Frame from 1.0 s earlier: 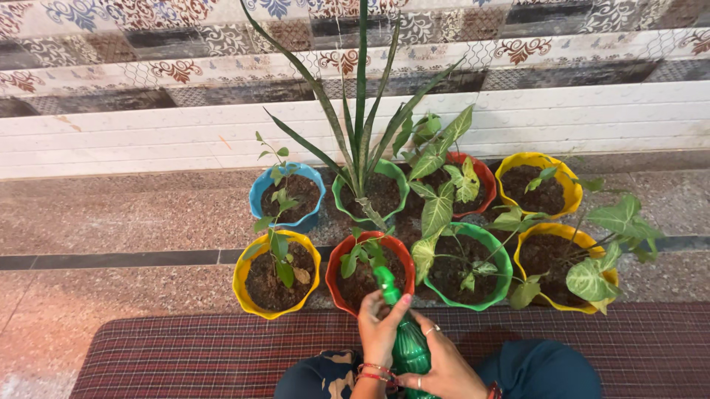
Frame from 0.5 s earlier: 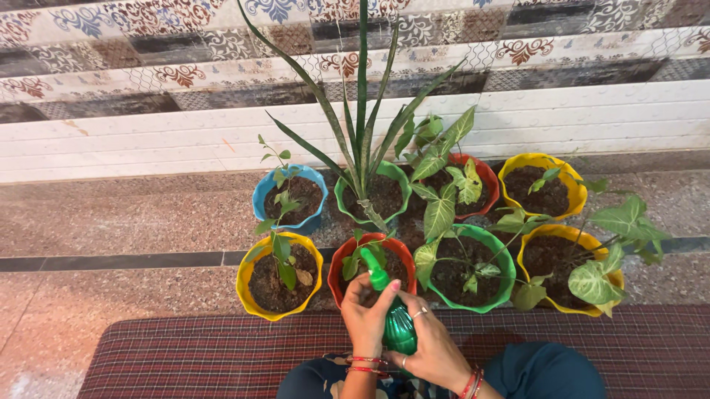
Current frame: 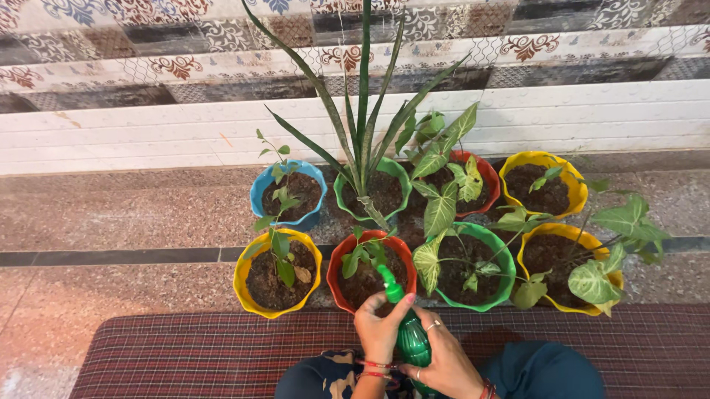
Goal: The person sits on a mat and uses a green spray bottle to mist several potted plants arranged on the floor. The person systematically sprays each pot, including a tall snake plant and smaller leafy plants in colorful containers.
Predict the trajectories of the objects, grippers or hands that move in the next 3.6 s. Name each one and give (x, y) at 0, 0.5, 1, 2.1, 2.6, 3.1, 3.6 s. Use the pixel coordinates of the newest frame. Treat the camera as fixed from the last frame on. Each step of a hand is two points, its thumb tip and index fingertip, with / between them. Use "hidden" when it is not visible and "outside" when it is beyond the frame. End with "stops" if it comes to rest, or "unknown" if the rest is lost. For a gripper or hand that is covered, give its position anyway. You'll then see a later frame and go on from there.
green spray bottle: (409, 330) (396, 314) (376, 310) (314, 294) (340, 300) (331, 300) (334, 303)
left hand: (409, 296)/(398, 294) (399, 284)/(377, 274) (379, 277)/(358, 269) (305, 260)/(295, 264) (335, 261)/(318, 268) (322, 265)/(315, 272) (326, 267)/(318, 272)
right hand: (401, 368)/(413, 301) (385, 351)/(403, 289) (369, 346)/(383, 280) (316, 329)/(310, 261) (337, 333)/(339, 272) (329, 337)/(331, 275) (332, 338)/(334, 276)

